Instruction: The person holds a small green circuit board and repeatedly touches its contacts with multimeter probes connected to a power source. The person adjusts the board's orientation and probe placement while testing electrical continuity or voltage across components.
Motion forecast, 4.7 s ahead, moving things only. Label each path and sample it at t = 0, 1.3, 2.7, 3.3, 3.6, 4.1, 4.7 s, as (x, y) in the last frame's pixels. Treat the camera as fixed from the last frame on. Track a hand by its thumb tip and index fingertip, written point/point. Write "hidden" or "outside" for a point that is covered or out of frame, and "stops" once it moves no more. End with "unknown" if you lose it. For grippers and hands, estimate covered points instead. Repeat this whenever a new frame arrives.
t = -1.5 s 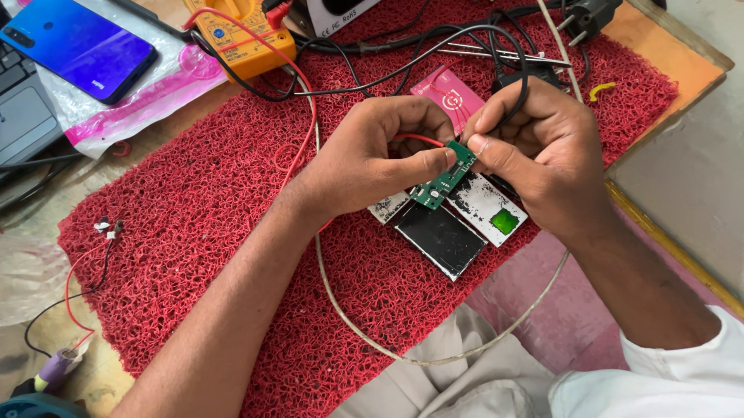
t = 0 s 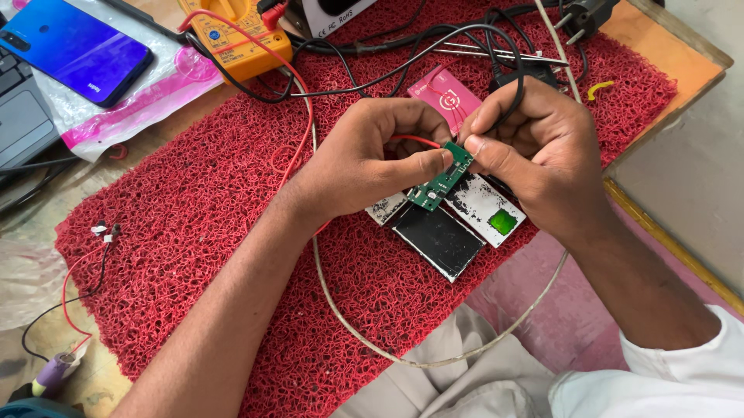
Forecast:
small green circuit board: (441, 178) (439, 169) (434, 163) (459, 169) (457, 167) (449, 161) (448, 169)
red multimeter probe lead: (415, 138) (411, 133) (404, 126) (425, 136) (424, 132) (416, 130) (421, 135)
black multimeter probe lead: (513, 107) (516, 105) (514, 106) (535, 113) (534, 110) (526, 120) (524, 120)
left hand: (448, 161)/(449, 151) (444, 153)/(446, 142) (436, 139)/(437, 130) (458, 159)/(456, 151) (462, 157)/(457, 150) (459, 149)/(451, 139) (460, 154)/(460, 148)
right hand: (472, 142)/(481, 127) (476, 142)/(482, 126) (476, 149)/(482, 135) (500, 157)/(498, 144) (496, 153)/(492, 139) (490, 160)/(487, 142) (487, 158)/(477, 129)

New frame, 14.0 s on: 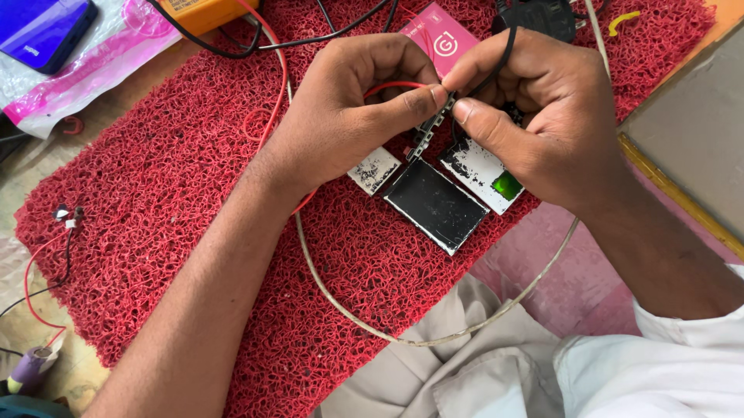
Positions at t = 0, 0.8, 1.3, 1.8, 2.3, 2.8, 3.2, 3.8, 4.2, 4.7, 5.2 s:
black multimeter probe lead: (505, 58) (501, 65) (502, 67) (499, 71) (500, 68) (504, 63) (506, 63) (506, 64) (500, 66) stops

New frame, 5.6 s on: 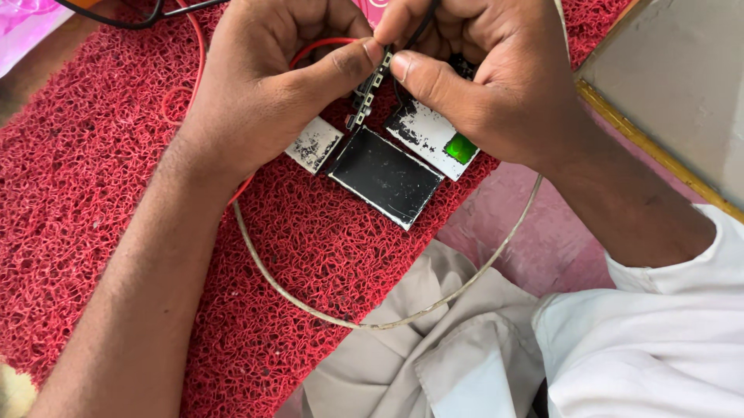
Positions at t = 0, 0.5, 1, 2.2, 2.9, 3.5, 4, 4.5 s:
black multimeter probe lead: (425, 19) (430, 10) (438, 10) (412, 27) (426, 23) (428, 25) (419, 30) (417, 35)
left hand: (379, 50)/(372, 56) (378, 44)/(369, 47) (380, 48)/(371, 52) (376, 42)/(377, 33) (383, 50)/(377, 45) (384, 51)/(378, 49) (384, 45)/(385, 32) (389, 50)/(389, 40)

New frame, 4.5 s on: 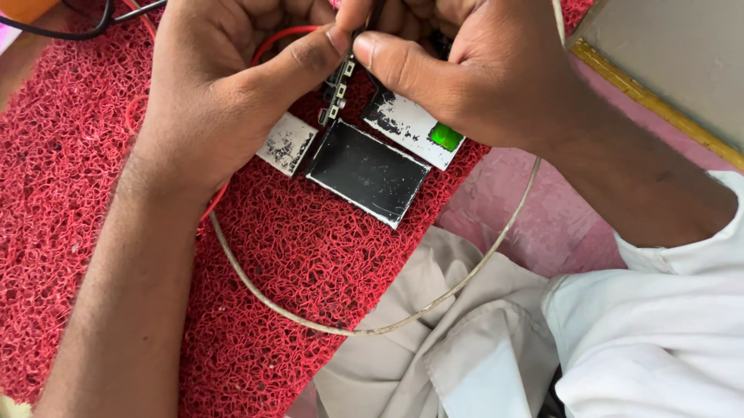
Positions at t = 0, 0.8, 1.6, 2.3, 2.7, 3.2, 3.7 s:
left hand: (345, 34)/(345, 23) (343, 35)/(343, 19) (345, 31)/(344, 21) (340, 29)/(345, 6) (338, 28)/(342, 13) (337, 33)/(344, 23) (343, 34)/(349, 32)
right hand: (362, 44)/(352, 39) (363, 46)/(351, 39) (369, 50)/(349, 45) (366, 48)/(351, 39) (364, 50)/(362, 46) (372, 49)/(373, 49) (366, 47)/(355, 35)

